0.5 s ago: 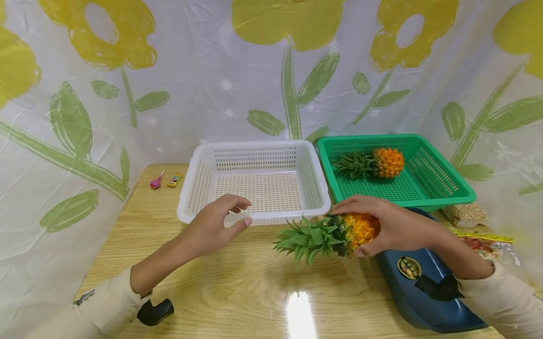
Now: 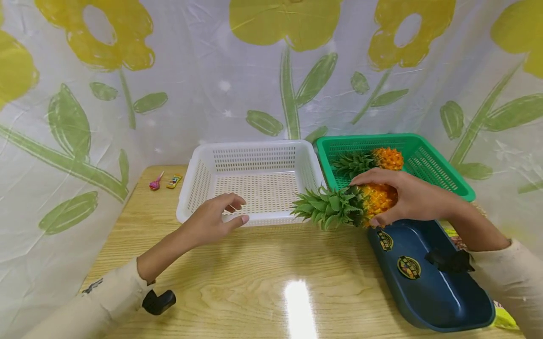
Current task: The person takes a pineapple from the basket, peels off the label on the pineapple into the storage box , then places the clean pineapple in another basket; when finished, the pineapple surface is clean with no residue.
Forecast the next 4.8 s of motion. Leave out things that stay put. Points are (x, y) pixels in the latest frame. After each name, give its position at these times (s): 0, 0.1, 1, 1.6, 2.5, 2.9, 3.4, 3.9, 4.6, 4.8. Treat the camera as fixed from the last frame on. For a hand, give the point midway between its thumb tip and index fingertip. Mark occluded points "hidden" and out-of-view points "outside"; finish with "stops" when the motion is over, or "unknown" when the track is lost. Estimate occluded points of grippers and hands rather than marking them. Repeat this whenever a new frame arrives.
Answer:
small orange pineapple with green crown: (361, 204) (364, 199) (374, 172) (382, 166) (388, 166) (389, 169) (390, 173) (386, 179) (384, 183) (384, 183)
right hand: (352, 201) (355, 196) (363, 169) (369, 162) (379, 160) (380, 162) (381, 167) (374, 172) (371, 176) (372, 177)

